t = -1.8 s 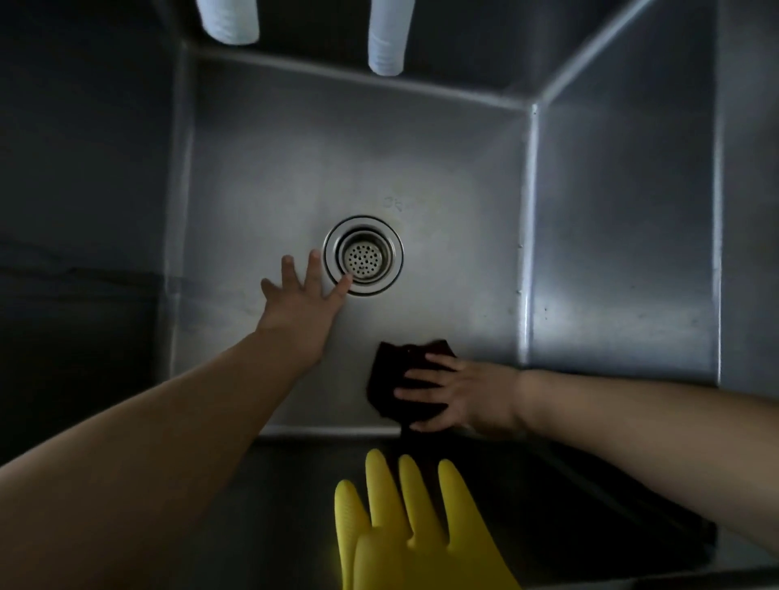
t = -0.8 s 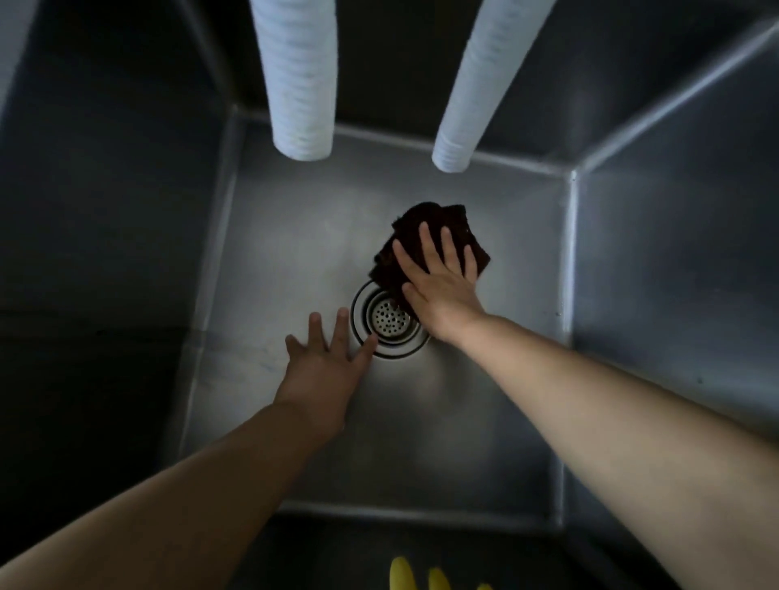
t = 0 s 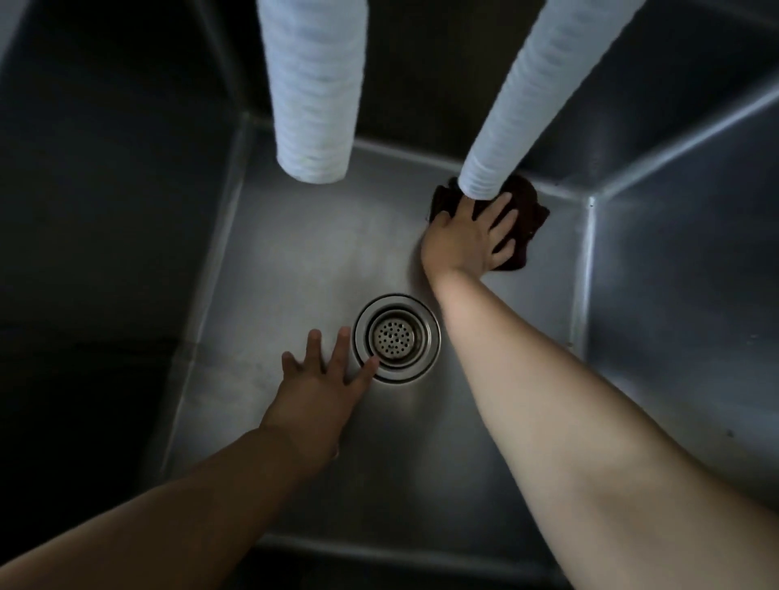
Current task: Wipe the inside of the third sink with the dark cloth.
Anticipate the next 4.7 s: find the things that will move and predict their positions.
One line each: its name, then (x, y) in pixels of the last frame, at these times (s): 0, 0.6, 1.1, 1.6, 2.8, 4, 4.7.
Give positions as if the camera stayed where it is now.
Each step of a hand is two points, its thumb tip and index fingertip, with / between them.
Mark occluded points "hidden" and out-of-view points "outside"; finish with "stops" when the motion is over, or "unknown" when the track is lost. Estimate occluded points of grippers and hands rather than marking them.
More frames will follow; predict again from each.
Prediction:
dark brown cloth: (493, 219) (441, 195) (569, 207) (537, 407) (567, 330) (602, 583) (627, 519)
left hand: (334, 439)/(375, 350) (332, 440)/(373, 350) (333, 440)/(374, 349) (329, 430)/(372, 351) (338, 444)/(375, 351) (343, 444)/(377, 356) (346, 451)/(380, 357)
right hand: (444, 217)/(474, 186) (444, 215)/(440, 177) (565, 225)/(564, 211) (529, 421)/(521, 387) (560, 351)/(549, 346) (627, 589)/(621, 568) (638, 552)/(618, 528)

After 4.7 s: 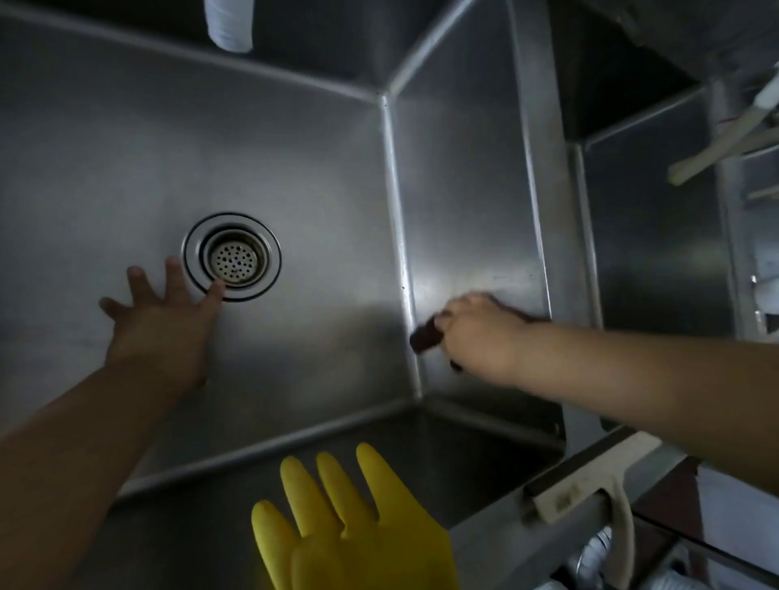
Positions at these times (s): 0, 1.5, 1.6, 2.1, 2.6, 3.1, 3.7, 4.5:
dark brown cloth: (441, 332) (365, 398) (332, 410) (313, 253) (173, 384) (228, 245) (221, 253) (223, 261)
left hand: (213, 370)/(221, 275) (211, 374)/(219, 274) (212, 374)/(219, 274) (206, 368)/(216, 271) (45, 310)/(57, 241) (181, 308)/(202, 250) (179, 314)/(202, 249) (184, 316)/(205, 247)
right hand: (449, 348)/(438, 341) (364, 421)/(347, 410) (326, 429)/(308, 418) (327, 291)/(309, 271) (202, 422)/(163, 405) (267, 269)/(238, 248) (226, 276)/(222, 265) (227, 258)/(213, 258)

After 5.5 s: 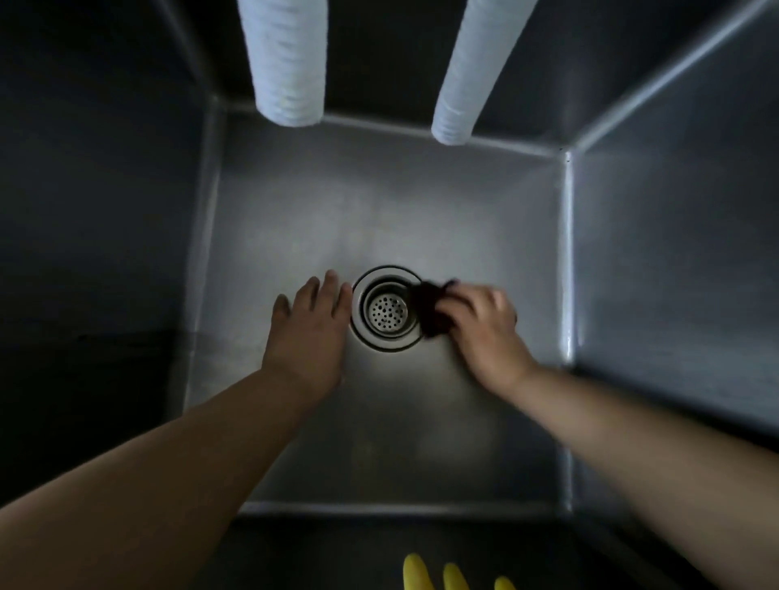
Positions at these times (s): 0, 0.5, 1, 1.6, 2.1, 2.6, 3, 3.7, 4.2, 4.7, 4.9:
dark brown cloth: (438, 308) (392, 257) (502, 271) (319, 221) (411, 211) (402, 175) (250, 157) (220, 107) (430, 154) (539, 193) (482, 220)
left hand: (340, 365)/(347, 276) (334, 369)/(332, 283) (185, 216)/(167, 179) (54, 117)/(105, 128) (52, 107)/(75, 134) (89, 113)/(69, 167) (86, 139)/(61, 174) (71, 123)/(70, 160) (225, 277)/(242, 258) (250, 400)/(261, 311) (249, 372)/(262, 308)
right hand: (452, 331)/(439, 306) (395, 286)/(366, 250) (495, 298)/(517, 265) (294, 265)/(304, 214) (407, 240)/(407, 194) (383, 206)/(401, 168) (264, 201)/(249, 157) (216, 152)/(204, 105) (435, 173)/(437, 129) (525, 227)/(543, 182) (467, 253)/(483, 207)

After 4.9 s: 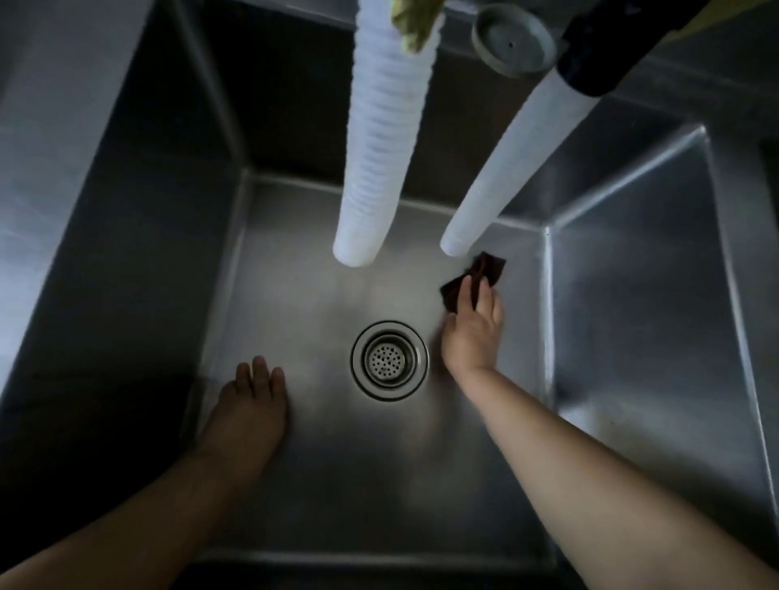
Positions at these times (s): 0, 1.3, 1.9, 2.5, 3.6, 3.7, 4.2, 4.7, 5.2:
dark brown cloth: (472, 285) (424, 348) (494, 399) (476, 413) (479, 376) (493, 358) (500, 490) (428, 514) (514, 359)
left hand: (259, 420)/(274, 359) (259, 447)/(273, 363) (263, 460)/(274, 367) (264, 463)/(275, 369) (268, 466)/(276, 370) (269, 467)/(274, 370) (267, 465)/(277, 370) (260, 460)/(274, 369) (286, 397)/(270, 375)
right hand: (459, 313)/(473, 273) (410, 396)/(415, 353) (458, 433)/(491, 389) (482, 455)/(472, 402) (501, 400)/(472, 376) (512, 380)/(495, 368) (503, 521)/(483, 497) (450, 552)/(426, 535) (533, 380)/(496, 348)

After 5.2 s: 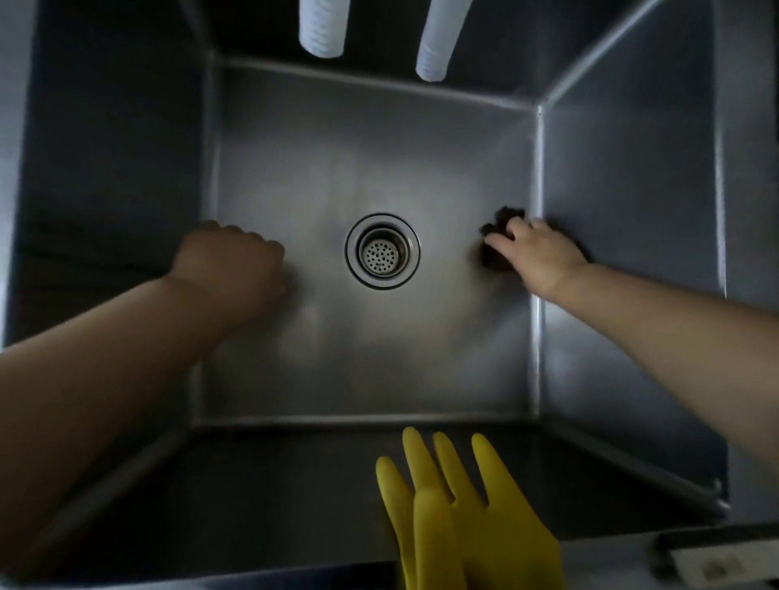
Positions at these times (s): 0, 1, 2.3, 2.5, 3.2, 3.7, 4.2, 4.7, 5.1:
dark brown cloth: (503, 237) (252, 202) (266, 375) (330, 329) (270, 382) (436, 280) (488, 333) (330, 361) (279, 244)
left hand: (284, 272)/(267, 256) (91, 144)/(103, 155) (66, 130)/(82, 142) (70, 128)/(79, 144) (72, 132)/(74, 151) (84, 128)/(68, 142) (89, 130)/(75, 147) (91, 138)/(73, 167) (91, 135)/(73, 171)
right hand: (520, 255)/(486, 229) (255, 241)/(232, 190) (286, 385)/(266, 398) (362, 337)/(323, 340) (310, 418)/(272, 427) (463, 297)/(414, 284) (497, 363)/(478, 330) (330, 356)/(326, 343) (253, 283)/(263, 231)

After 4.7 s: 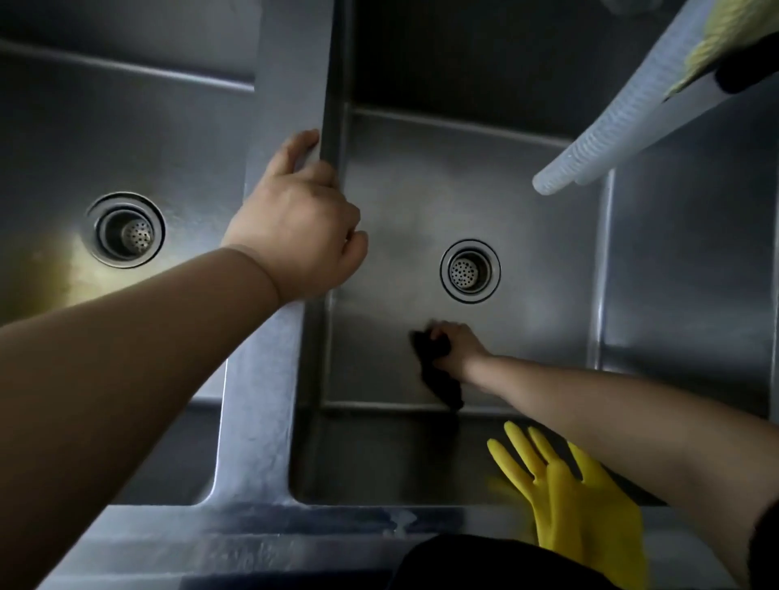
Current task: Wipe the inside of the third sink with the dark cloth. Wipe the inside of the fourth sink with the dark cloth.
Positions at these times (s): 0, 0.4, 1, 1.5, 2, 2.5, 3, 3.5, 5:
dark brown cloth: (435, 362) (397, 266) (387, 348) (390, 365) (386, 337) (75, 346) (114, 260) (175, 251) (198, 167)
left hand: (358, 220)/(329, 232) (356, 217)/(331, 235) (350, 213)/(330, 230) (363, 224)/(331, 241) (139, 312)/(171, 298) outside outside outside/(0, 266) (95, 248)/(72, 168)
right hand: (435, 359)/(430, 348) (376, 297)/(384, 255) (392, 371)/(366, 365) (401, 368)/(387, 351) (398, 367)/(358, 334) (127, 390)/outside (135, 285)/(109, 205) (151, 286)/(163, 233) (187, 186)/(183, 146)

